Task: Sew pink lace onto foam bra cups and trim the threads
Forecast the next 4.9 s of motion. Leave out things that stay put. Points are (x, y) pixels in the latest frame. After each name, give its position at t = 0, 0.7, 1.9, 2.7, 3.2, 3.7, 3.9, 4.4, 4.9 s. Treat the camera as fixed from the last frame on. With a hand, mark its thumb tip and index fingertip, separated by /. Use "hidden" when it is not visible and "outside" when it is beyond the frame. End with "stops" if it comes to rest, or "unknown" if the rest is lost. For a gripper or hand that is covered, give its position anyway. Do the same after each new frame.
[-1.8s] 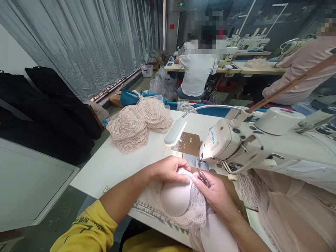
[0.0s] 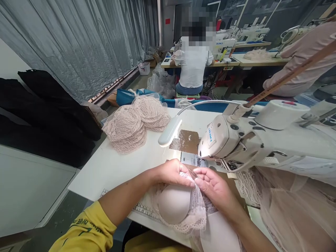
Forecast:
black thread snips: (197, 175) (201, 182) (203, 183) (199, 181) (241, 214) (179, 174) hidden hidden hidden
foam bra cup with pink lace: (176, 204) (178, 201) (178, 202) (179, 205) (173, 204) (143, 193) (108, 126) (119, 125) (122, 126)
foam bra cup with pink lace: (219, 233) (218, 234) (220, 233) (220, 235) (220, 225) (171, 190) (142, 115) (148, 110) (148, 110)
left hand: (195, 188)/(189, 185) (185, 185)/(188, 171) (195, 186)/(190, 185) (196, 189)/(181, 183) (190, 188)/(189, 184) (143, 180)/(140, 179) (107, 129)/(113, 126) (139, 135)/(136, 118) (158, 166)/(161, 154)
right hand: (194, 178)/(190, 174) (192, 180)/(188, 181) (195, 183)/(191, 179) (192, 178)/(190, 183) (224, 212)/(224, 205) (180, 174)/(173, 171) (148, 129)/(148, 118) (166, 149)/(159, 146) (317, 232)/(317, 219)

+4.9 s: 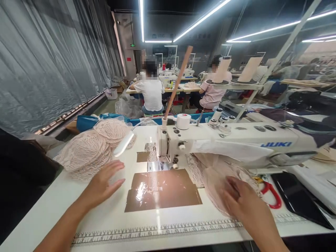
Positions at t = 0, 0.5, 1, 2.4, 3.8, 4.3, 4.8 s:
black thread snips: hidden (233, 224) (215, 209) (170, 198) (199, 196) stops
foam bra cup with pink lace and mesh: (223, 185) (220, 218) outside (90, 226) (79, 205) (65, 218) (65, 218)
foam bra cup with pink lace and mesh: hidden hidden (182, 237) (124, 200) hidden outside outside
left hand: (122, 180)/(125, 168) (216, 210)/(214, 208) outside (91, 202)/(100, 185) (97, 220)/(98, 201) outside/(135, 238) outside
right hand: (225, 188)/(226, 181) (221, 223)/(229, 235) (205, 213)/(203, 226) (163, 205)/(161, 195) unknown

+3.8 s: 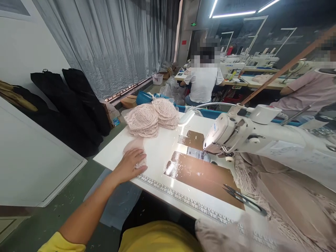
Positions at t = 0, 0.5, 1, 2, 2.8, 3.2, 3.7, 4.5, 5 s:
foam bra cup with pink lace and mesh: (134, 153) (126, 156) stops
foam bra cup with pink lace and mesh: hidden (171, 220) (186, 217) (193, 212) (195, 186) (192, 204) (192, 200) (193, 204) (200, 200)
left hand: (146, 167)/(147, 156) (164, 238)/(179, 192) (168, 220)/(175, 228) (194, 204)/(189, 212) (199, 208)/(200, 191) (182, 207)/(187, 179) (189, 203)/(188, 195) (193, 197)/(186, 198) (189, 203)/(196, 183)

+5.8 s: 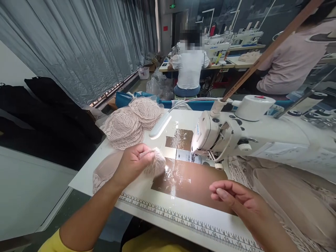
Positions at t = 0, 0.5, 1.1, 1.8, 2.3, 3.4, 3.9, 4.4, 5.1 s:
foam bra cup with pink lace and mesh: (105, 172) (105, 172) (105, 172) (105, 172) (105, 172) (175, 221) (183, 223) (190, 224) (184, 250)
foam bra cup with pink lace and mesh: (153, 162) (175, 166) (175, 164) (176, 158) (174, 157) (148, 173) (125, 173) (119, 172) (119, 172)
left hand: (159, 155)/(154, 162) (198, 183)/(191, 180) (191, 167)/(194, 165) (189, 163)/(193, 157) (184, 164)/(186, 154) (161, 213)/(166, 203) (134, 185)/(133, 177) (148, 203)/(154, 203) outside/(171, 229)
right hand: (215, 186)/(210, 188) (203, 177)/(194, 179) (205, 174)/(192, 166) (204, 174)/(191, 165) (200, 172)/(194, 163) (177, 216)/(172, 205) unknown

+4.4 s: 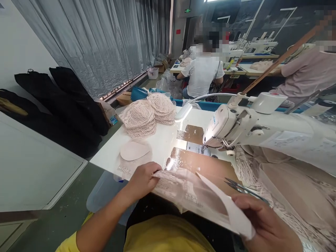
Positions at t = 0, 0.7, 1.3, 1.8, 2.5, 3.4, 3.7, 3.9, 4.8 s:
foam bra cup with pink lace and mesh: (202, 198) (197, 215) (198, 199) (204, 183) (193, 204) (195, 203) (198, 199) (200, 199) (185, 154)
left hand: (165, 178)/(169, 180) (178, 214)/(187, 198) (169, 192)/(175, 179) (181, 223)/(180, 225) (184, 202)/(175, 196) (197, 193)/(194, 194) (200, 188)/(196, 191) (201, 176)/(192, 181) (202, 169)/(199, 172)
right hand: (224, 205)/(227, 203) (204, 195)/(210, 199) (216, 188)/(209, 185) (226, 183)/(219, 181) (196, 192)/(192, 199) (199, 184)/(201, 192) (202, 180)/(205, 189) (206, 173)/(204, 182) (212, 165)/(201, 166)

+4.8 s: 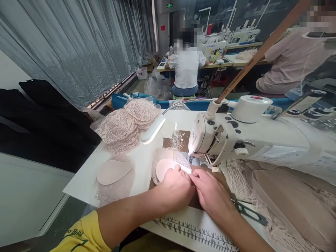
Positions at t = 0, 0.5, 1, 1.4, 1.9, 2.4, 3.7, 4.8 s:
foam bra cup with pink lace and mesh: (170, 168) (173, 170) (173, 163) (172, 160) (172, 179) (179, 199) (167, 176) (168, 177)
left hand: (188, 186)/(185, 190) (187, 171)/(190, 168) (186, 168)/(190, 164) (183, 164)/(189, 158) (172, 183)/(182, 189) (186, 188)/(192, 181) (182, 183)/(180, 182) (185, 191)/(191, 188)
right hand: (199, 180)/(188, 181) (202, 179)/(188, 168) (202, 179)/(188, 167) (202, 179)/(188, 168) (199, 178)/(190, 169) (200, 178)/(190, 169) (206, 178)/(196, 170) (203, 203)/(190, 192)

